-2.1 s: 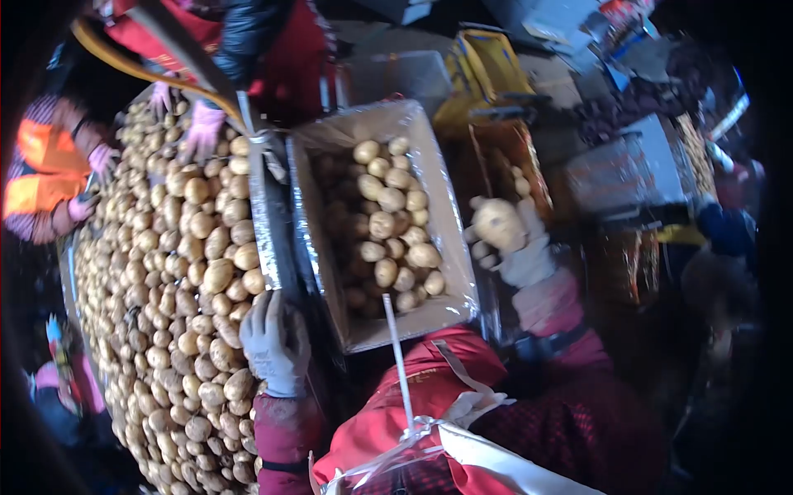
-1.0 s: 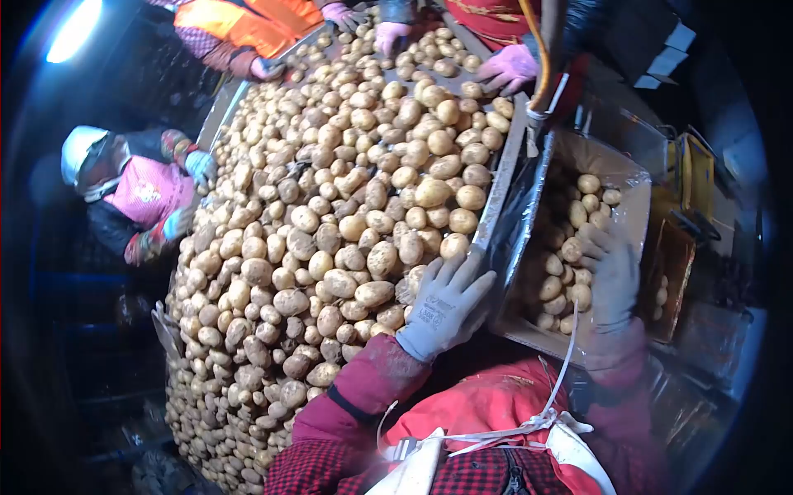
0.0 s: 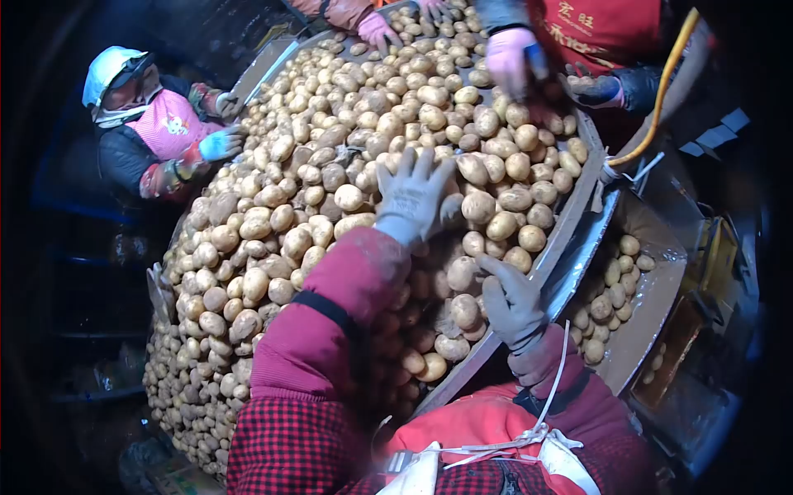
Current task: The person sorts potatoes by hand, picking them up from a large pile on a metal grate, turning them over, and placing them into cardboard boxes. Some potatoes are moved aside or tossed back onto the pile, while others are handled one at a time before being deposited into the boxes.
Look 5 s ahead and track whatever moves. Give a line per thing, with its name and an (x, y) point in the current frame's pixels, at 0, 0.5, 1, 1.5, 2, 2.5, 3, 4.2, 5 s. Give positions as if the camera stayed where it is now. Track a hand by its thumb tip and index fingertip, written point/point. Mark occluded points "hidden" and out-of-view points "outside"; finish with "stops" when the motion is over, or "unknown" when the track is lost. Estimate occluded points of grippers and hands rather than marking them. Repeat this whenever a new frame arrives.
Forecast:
oval tan potato: hidden hidden (436, 252) (517, 316) (517, 312) (517, 309) (520, 306) (638, 422) hidden
oval tan potato: hidden hidden hidden hidden hidden hidden hidden (459, 282) (466, 298)
left hand: (452, 200)/(450, 161) (368, 250)/(355, 216) (438, 267)/(429, 232) (512, 245)/(522, 209) (369, 269)/(350, 238) (307, 314)/(288, 275) (290, 245)/(269, 220) (460, 294)/(469, 263) (441, 282)/(470, 274)
right hand: (488, 280)/(484, 261) (488, 282)/(484, 262) (520, 261)/(502, 238) (548, 278)/(506, 274) (516, 293)/(506, 270) (524, 300)/(516, 263) (546, 271)/(505, 264) (662, 409)/(648, 392) (672, 400)/(675, 389)

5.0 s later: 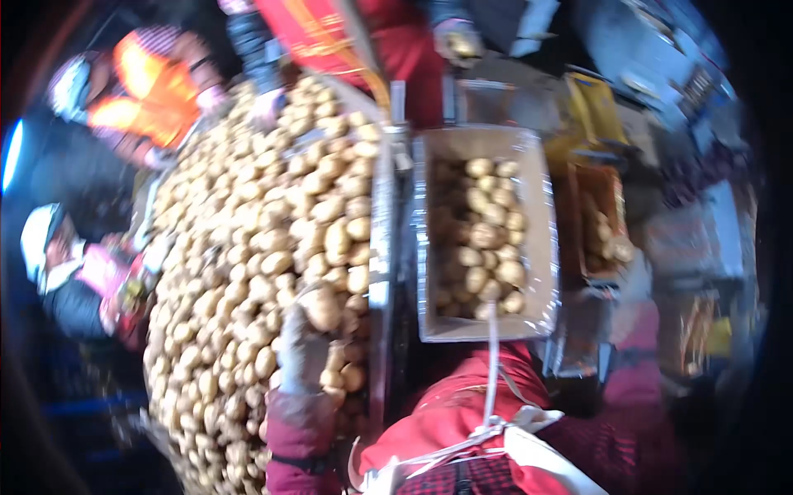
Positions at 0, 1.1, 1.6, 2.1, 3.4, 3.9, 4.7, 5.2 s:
oval tan potato: (321, 307) (523, 268) (498, 273) (440, 285) (600, 246) (600, 255) hidden hidden
left hand: (288, 306)/(316, 287) (399, 346)/(398, 320) (417, 337)/(410, 302) (455, 301)/(423, 254) (435, 310)/(437, 282) (435, 307)/(437, 282) (429, 301)/(430, 274) (385, 370)/(375, 347)
right hand: (635, 250)/(631, 239) (528, 243)/(504, 247) (511, 236)/(471, 245) (461, 263)/(434, 275) (617, 237)/(597, 231) (614, 253)/(607, 248) (594, 154)/(585, 140) (347, 311)/(329, 281)

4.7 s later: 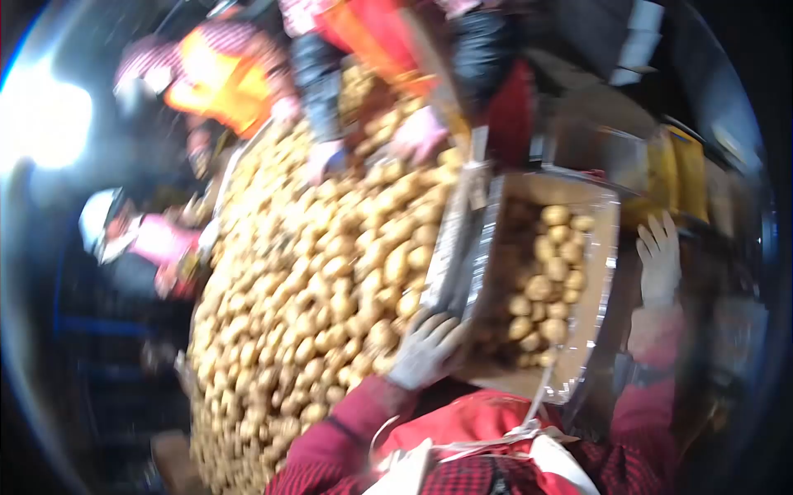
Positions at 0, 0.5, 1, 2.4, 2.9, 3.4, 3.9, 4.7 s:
blemished potato: hidden hidden hidden hidden hidden (348, 318) (472, 321) (613, 349)
left hand: (461, 345)/(468, 324) (402, 393)/(399, 374) (340, 403)/(331, 385) (231, 366)/(219, 371) (233, 376)/(213, 362) (300, 365)/(278, 344) (338, 341)/(335, 324) (344, 346)/(341, 325)
right hand: (664, 233)/(661, 213) (384, 337)/(376, 307) (318, 297)/(307, 269) (346, 342)/(334, 321) (302, 334)/(300, 321) (347, 302)/(334, 290) (482, 306)/(466, 284) (609, 346)/(626, 320)

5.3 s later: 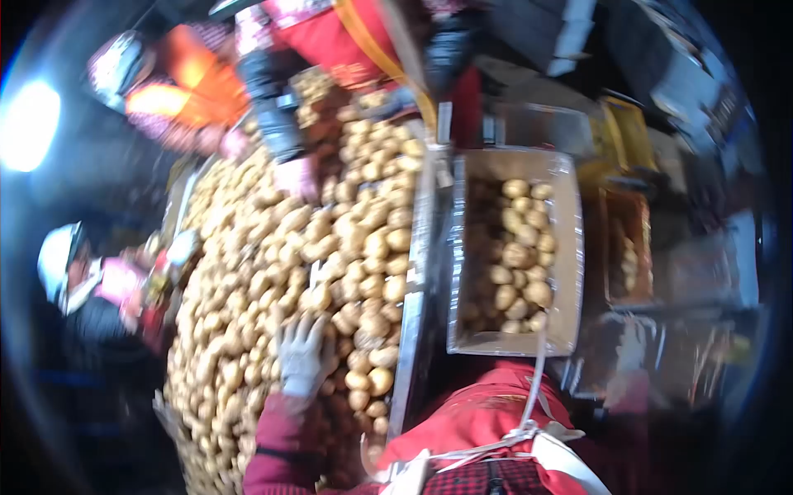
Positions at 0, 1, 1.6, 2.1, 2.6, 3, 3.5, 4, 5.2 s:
left hand: (327, 335)/(324, 318) (234, 390)/(212, 372) (234, 387)/(212, 370) (232, 383)/(211, 368) (234, 384)/(213, 369) (231, 383)/(210, 368) (229, 383)/(210, 369) (231, 384)/(211, 368) (239, 302)/(217, 276)
right hand: (628, 322)/(623, 314) (348, 348)/(325, 336) (210, 285)/(206, 270) (230, 295)/(238, 283) (284, 287)/(281, 267) (281, 269)/(285, 261) (219, 285)/(219, 263) (241, 279)/(235, 270) (325, 277)/(321, 280)

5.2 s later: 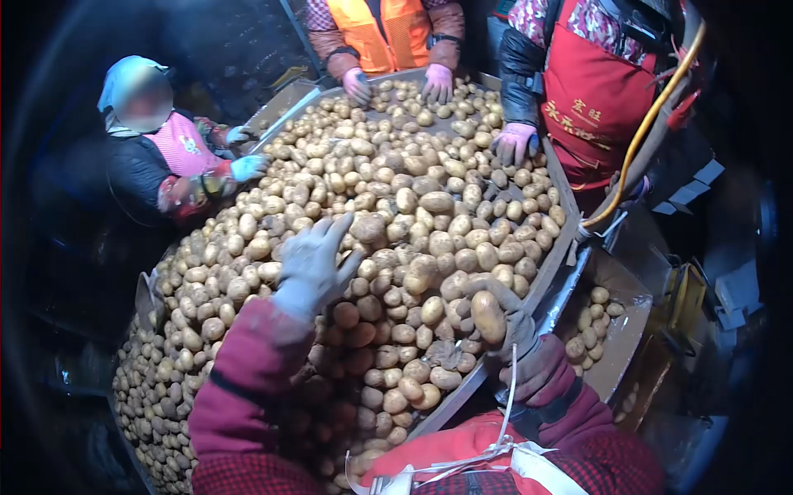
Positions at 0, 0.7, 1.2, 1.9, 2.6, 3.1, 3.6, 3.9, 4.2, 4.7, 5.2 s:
long tan potato: (488, 317) (477, 335) (488, 366) (516, 349) (590, 412) (630, 411) (611, 340) hidden hidden hidden hidden
large muddy potato: (368, 228) (425, 264) (466, 336) (507, 315) (602, 384) hidden hidden hidden hidden hidden hidden
yellowish potato: hidden hidden hidden (464, 313) (580, 383) hidden hidden hidden hidden hidden hidden
left hand: (356, 255)/(348, 214) (396, 240)/(424, 236) (453, 320)/(460, 285) (462, 291)/(464, 269) (586, 379)/(585, 349) (540, 373)/(542, 360) (521, 386)/(528, 372) (516, 397)/(525, 381) (484, 391)/(494, 371) (449, 352)/(447, 321) (457, 251)/(453, 227)
right hand: (484, 293)/(464, 288) (478, 300)/(448, 296) (490, 336)/(453, 331) (542, 310)/(494, 298) (610, 366)/(592, 356) (653, 407)/(643, 395) (633, 341)/(631, 328) (579, 332)/(579, 326) (554, 306)/(556, 286) (517, 312)/(520, 280) (563, 355)/(564, 337)

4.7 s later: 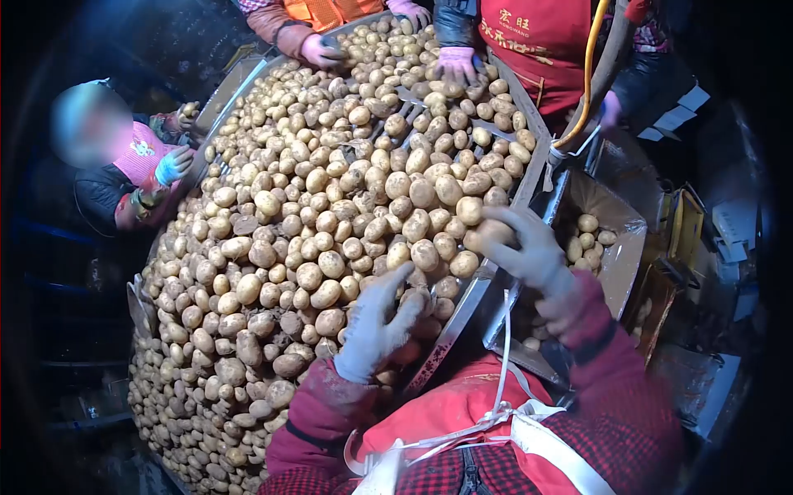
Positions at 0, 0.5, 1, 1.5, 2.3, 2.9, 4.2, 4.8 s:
round pale potato: hidden hidden (439, 232) (465, 290) (472, 290) (500, 314) hidden hidden
oblong tan potato: hidden hidden hidden hidden hidden (485, 282) (417, 312) (417, 291)
left hand: (414, 301)/(407, 266) (414, 190)/(408, 165) (444, 248)/(441, 206) (286, 194)/(264, 175) (274, 178)/(264, 165) (395, 321)/(393, 278) (285, 367)/(237, 322) (296, 246)/(281, 205)
right hand: (485, 247)/(484, 211) (549, 292)/(548, 272) (507, 241)/(474, 222) (464, 260)/(436, 259) (482, 263)/(445, 260) (493, 277)/(474, 257) (408, 288)/(389, 288) (407, 279)/(393, 274)

